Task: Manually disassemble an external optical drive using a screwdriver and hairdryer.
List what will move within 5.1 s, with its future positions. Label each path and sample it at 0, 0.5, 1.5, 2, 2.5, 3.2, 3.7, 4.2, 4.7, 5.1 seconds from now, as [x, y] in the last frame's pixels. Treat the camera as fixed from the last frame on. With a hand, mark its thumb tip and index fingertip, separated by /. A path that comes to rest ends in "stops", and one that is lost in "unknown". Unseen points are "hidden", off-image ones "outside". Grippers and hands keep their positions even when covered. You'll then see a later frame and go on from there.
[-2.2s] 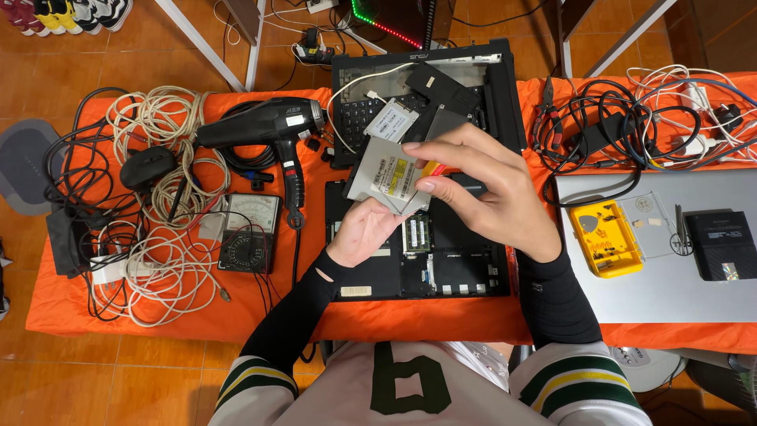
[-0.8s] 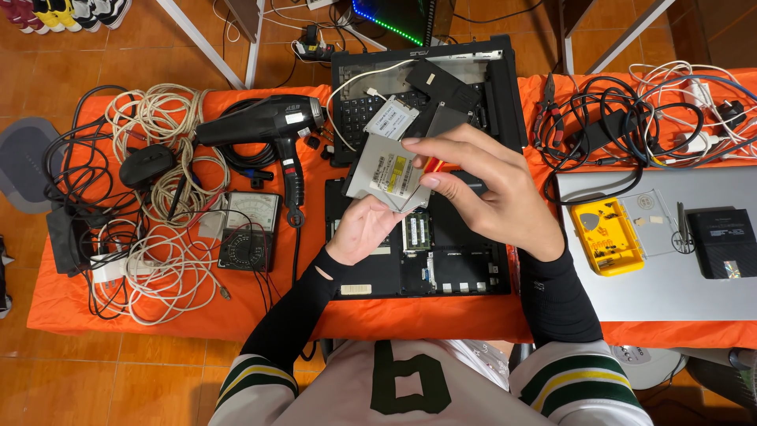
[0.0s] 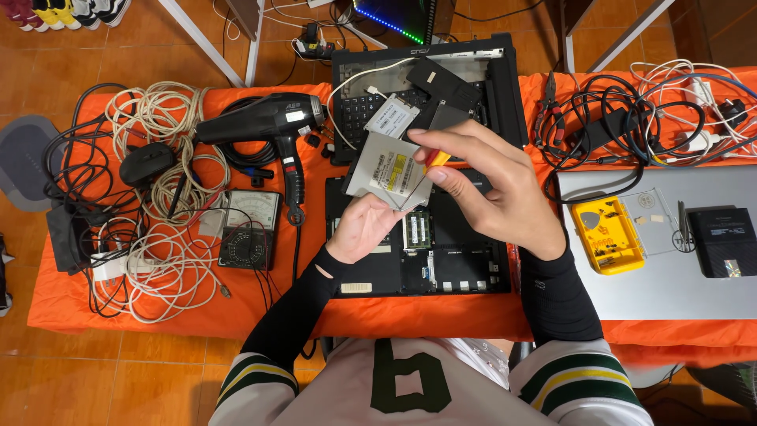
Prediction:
yellow and red screwdriver: [434, 164] [430, 169] [430, 169] [432, 172] [434, 170] [434, 165] [439, 156] [449, 150] [552, 110] [694, 195]
right hand: [427, 175]/[417, 136] [425, 179]/[413, 147] [427, 179]/[413, 150] [422, 187]/[414, 150] [429, 181]/[414, 147] [427, 173]/[420, 127] [431, 162]/[441, 113] [444, 155]/[461, 104] [565, 116]/[608, 70] outside

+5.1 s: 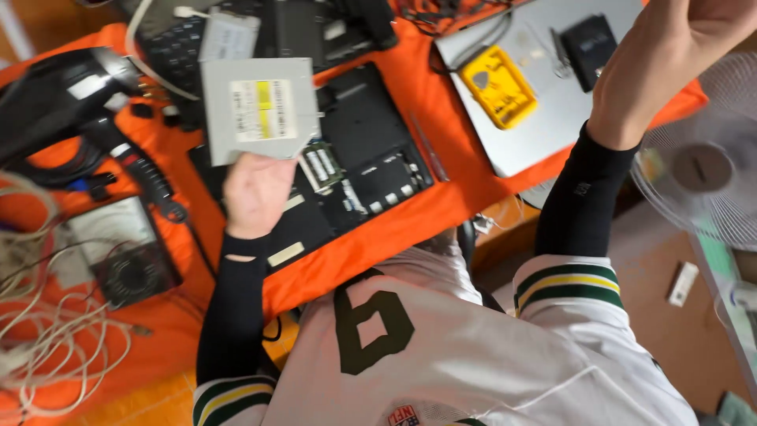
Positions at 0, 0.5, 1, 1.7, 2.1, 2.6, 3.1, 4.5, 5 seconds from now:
yellow and red screwdriver: [550, 37] [659, 77] [637, 85] [592, 97] [474, 81] [438, 46] [471, 109] [458, 139] [458, 139]
slim optical drive: [258, 111] [279, 106] [280, 103] [276, 109] [250, 118] [227, 103] [187, 106] [308, 132] [304, 155]
left hand: [266, 158]/[274, 110] [273, 151]/[278, 99] [275, 147]/[281, 99] [291, 147]/[283, 115] [278, 154]/[273, 123] [245, 144]/[253, 121] [204, 140]/[206, 103] [256, 140]/[310, 109] [270, 139]/[319, 121]
right hand: outside [692, 73]/[740, 57] [667, 83]/[700, 72] [623, 90]/[631, 89] [493, 78]/[521, 55] [463, 45]/outside [464, 110]/[469, 108] [319, 179]/[296, 89] [324, 209]/[286, 117]

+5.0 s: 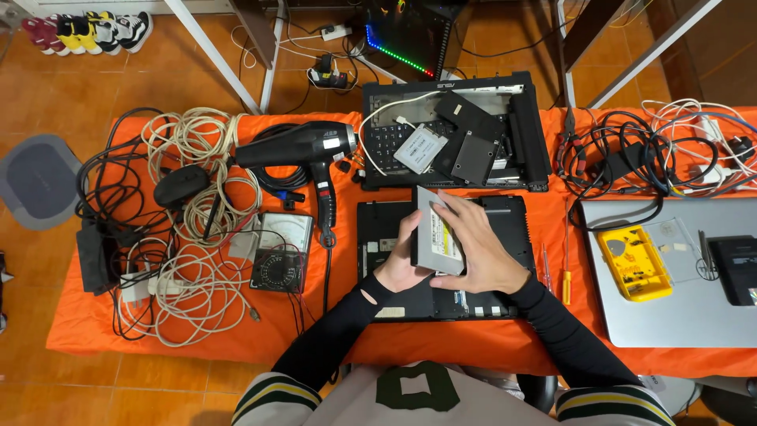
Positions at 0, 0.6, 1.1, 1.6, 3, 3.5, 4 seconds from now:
slim optical drive: [435, 233] [438, 240] [440, 243] stops
left hand: [415, 212]/[453, 212] [431, 231]/[456, 222] [437, 233]/[445, 201] stops
right hand: [432, 281]/[439, 203] [437, 283]/[451, 195] [441, 286]/[453, 199] [443, 286]/[453, 201] [445, 289]/[455, 204] stops

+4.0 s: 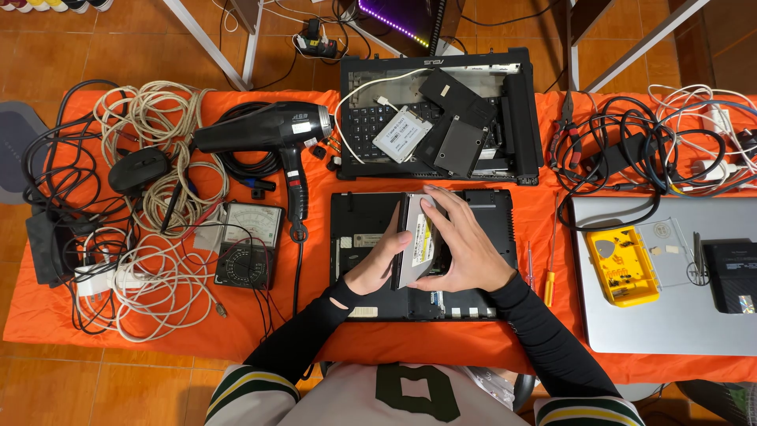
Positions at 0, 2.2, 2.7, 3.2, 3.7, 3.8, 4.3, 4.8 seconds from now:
left hand: [404, 234]/[420, 195] [392, 228]/[425, 240] [393, 226]/[425, 235] [403, 233]/[418, 203] [405, 234]/[419, 204] [404, 234]/[419, 204] [404, 235]/[416, 203] [398, 228]/[427, 222]

